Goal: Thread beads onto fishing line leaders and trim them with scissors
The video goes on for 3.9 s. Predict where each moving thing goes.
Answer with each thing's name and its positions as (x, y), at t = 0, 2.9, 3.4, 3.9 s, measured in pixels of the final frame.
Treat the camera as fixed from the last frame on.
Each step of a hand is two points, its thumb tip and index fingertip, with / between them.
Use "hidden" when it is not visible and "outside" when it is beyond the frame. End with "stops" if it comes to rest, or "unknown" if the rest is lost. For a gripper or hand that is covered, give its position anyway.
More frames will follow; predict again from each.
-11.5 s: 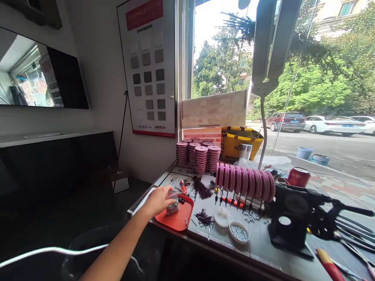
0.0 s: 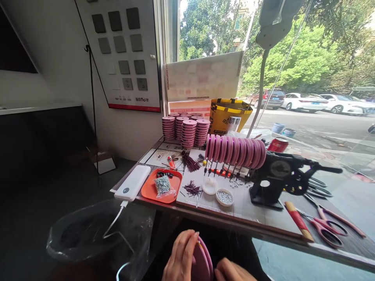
pink foam line spool: (202, 261) (209, 241) (196, 230) (221, 261)
left hand: (193, 264)/(195, 235) (196, 258)/(214, 225) (197, 242)/(184, 211) (219, 275)/(223, 239)

